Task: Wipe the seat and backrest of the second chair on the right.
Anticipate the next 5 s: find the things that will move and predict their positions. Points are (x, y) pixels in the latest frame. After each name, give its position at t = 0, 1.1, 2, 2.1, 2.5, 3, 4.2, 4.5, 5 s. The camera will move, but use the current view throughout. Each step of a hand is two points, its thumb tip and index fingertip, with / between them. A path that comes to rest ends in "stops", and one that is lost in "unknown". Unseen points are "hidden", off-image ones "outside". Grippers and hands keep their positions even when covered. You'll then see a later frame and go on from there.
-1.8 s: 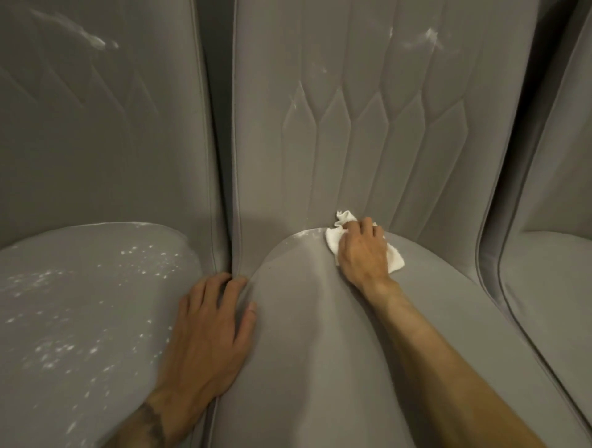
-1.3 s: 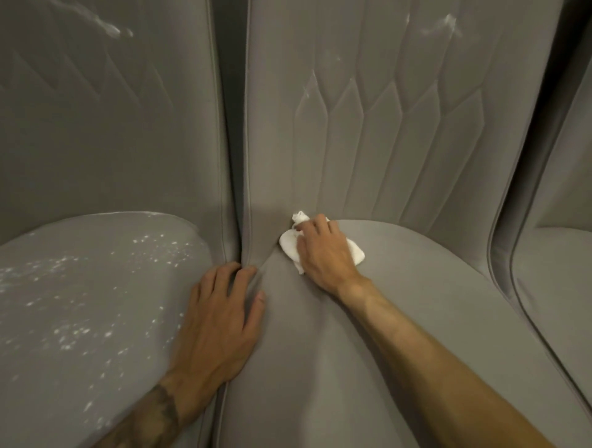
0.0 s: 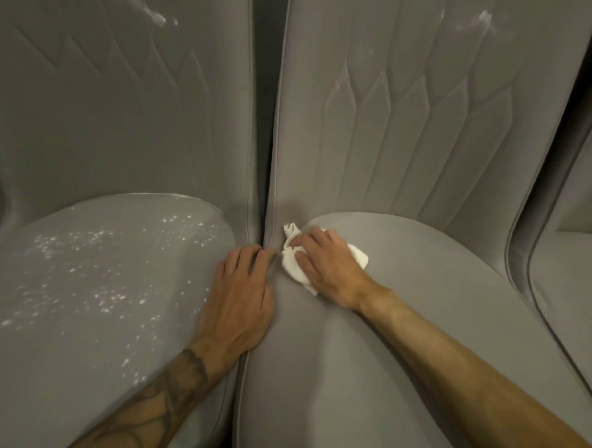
white cleaning cloth: (319, 258) (289, 328) (317, 232) (326, 224) (458, 66) outside outside outside outside
left hand: (261, 282)/(270, 257) (260, 288)/(257, 261) (289, 215)/(284, 180) (297, 192)/(291, 150) (323, 64)/(304, 6) (318, 66)/(306, 8) stops
right hand: (298, 251)/(294, 247) (265, 326)/(266, 321) (301, 218)/(300, 217) (307, 213)/(308, 214) (430, 59)/(444, 42) outside outside outside outside

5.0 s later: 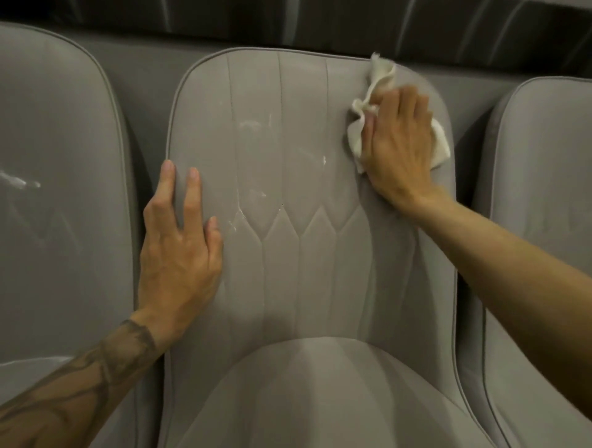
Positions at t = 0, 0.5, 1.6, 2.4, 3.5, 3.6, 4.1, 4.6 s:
white cleaning cloth: (395, 125) (395, 142) (348, 275) (340, 241) (331, 106) (323, 119) (312, 187) (305, 269)
right hand: (369, 112)/(380, 107) (372, 127)/(383, 125) (324, 271)/(328, 263) (319, 234)/(327, 227) (309, 81)/(323, 83) (302, 103)/(317, 105) (290, 180)/(299, 172) (282, 268)/(284, 254)

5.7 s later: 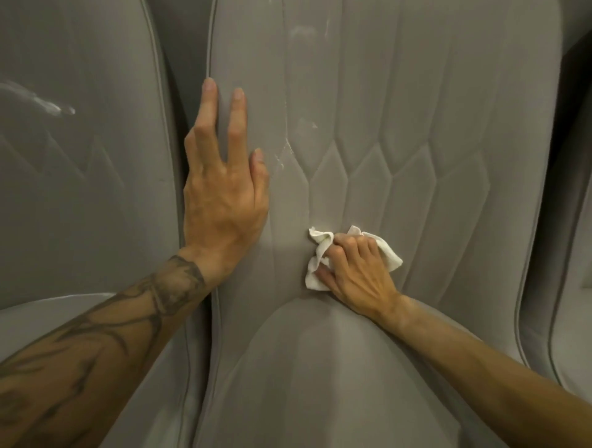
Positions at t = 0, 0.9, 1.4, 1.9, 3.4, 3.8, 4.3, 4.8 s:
white cleaning cloth: (348, 259) (350, 100) (320, 64) (299, 14) (278, 168) (260, 206) (253, 213) (264, 203)
left hand: (248, 145)/(228, 88) (248, 148)/(230, 91) (245, 151)/(229, 94) (207, 126)/(190, 66) (200, 121)/(190, 104) (199, 120)/(189, 105) (199, 120)/(190, 108) (199, 120)/(190, 111)
right hand: (319, 258)/(329, 244) (324, 83)/(340, 85) (286, 53)/(299, 47) outside (251, 163)/(257, 155) (236, 198)/(242, 191) (230, 208)/(235, 198) (239, 194)/(246, 185)

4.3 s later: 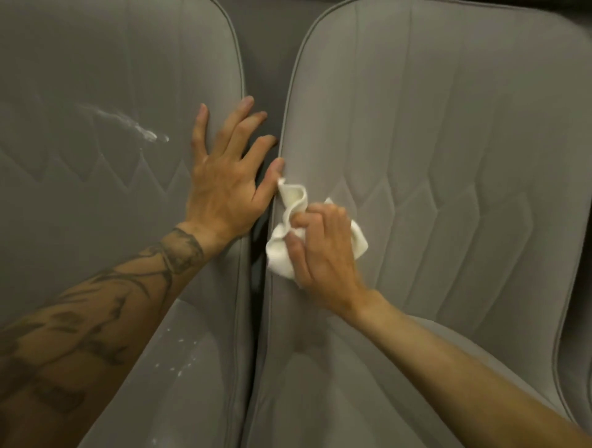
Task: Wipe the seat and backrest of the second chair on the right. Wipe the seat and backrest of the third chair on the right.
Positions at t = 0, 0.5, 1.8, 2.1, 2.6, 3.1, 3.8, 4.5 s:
white cleaning cloth: (312, 236) (321, 227) (293, 425) (316, 391) (274, 427) (182, 437) (189, 368) (178, 358)
left hand: (274, 152)/(262, 140) (273, 152)/(262, 142) (264, 315)/(258, 277) (235, 392)/(238, 368) (184, 413)/(199, 374) outside outside outside
right hand: (292, 229)/(296, 220) (301, 217)/(305, 210) (257, 415)/(266, 405) (288, 378)/(294, 363) (244, 407)/(262, 394) (157, 413)/(187, 404) (178, 346)/(199, 344) (157, 339)/(181, 338)

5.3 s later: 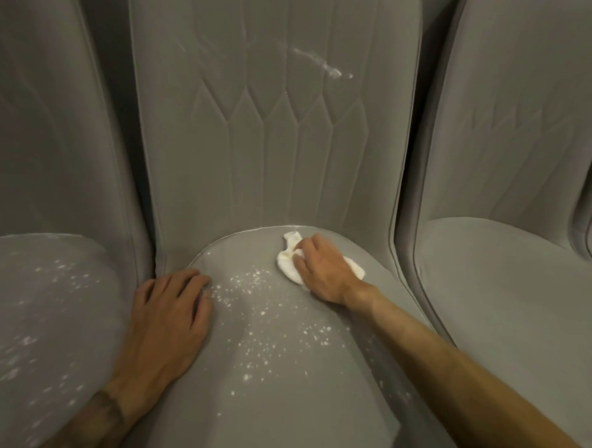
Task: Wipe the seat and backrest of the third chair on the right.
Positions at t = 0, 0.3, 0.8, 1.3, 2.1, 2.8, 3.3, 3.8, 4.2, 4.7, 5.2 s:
white cleaning cloth: (314, 263) (288, 266) (275, 276) (304, 260) (364, 281) (340, 329) (353, 341) (369, 348) (381, 358) (409, 371) (367, 384)
left hand: (200, 297)/(205, 286) (201, 296)/(206, 286) (199, 296)/(204, 285) (198, 297)/(205, 286) (196, 297)/(203, 285) (195, 299)/(204, 288) (199, 297)/(204, 285) (199, 297)/(203, 287) (184, 316)/(176, 304) (175, 335)/(172, 312) (171, 337)/(171, 315)
right hand: (298, 252)/(305, 252) (271, 256)/(279, 252) (256, 268)/(263, 263) (286, 250)/(294, 249) (348, 266)/(349, 268) (323, 315)/(331, 311) (335, 325)/(339, 322) (351, 329)/(356, 326) (364, 337)/(366, 334) (392, 346)/(395, 348) (349, 353)/(353, 357)

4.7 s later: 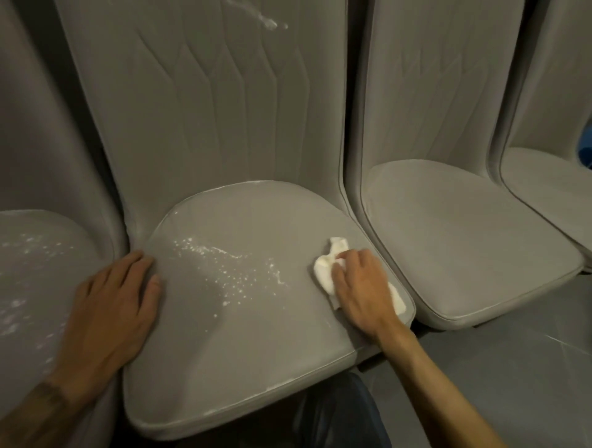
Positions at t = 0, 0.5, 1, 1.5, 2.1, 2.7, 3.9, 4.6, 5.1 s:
white cleaning cloth: (354, 280) (321, 293) (282, 270) (246, 260) (236, 252) (225, 212) (184, 235) (180, 291) (210, 282)
left hand: (156, 279)/(149, 265) (153, 281)/(149, 267) (147, 286)/(146, 266) (144, 292)/(143, 272) (143, 293)/(144, 272) (143, 292)/(144, 270) (112, 295)/(112, 295) (104, 308)/(101, 302) (118, 306)/(104, 301)
right hand: (340, 264)/(343, 266) (305, 272)/(310, 277) (264, 256)/(272, 255) (224, 252)/(233, 249) (214, 246)/(221, 243) (208, 203)/(215, 198) (160, 228)/(164, 220) (149, 294)/(155, 288) (185, 277)/(189, 269)

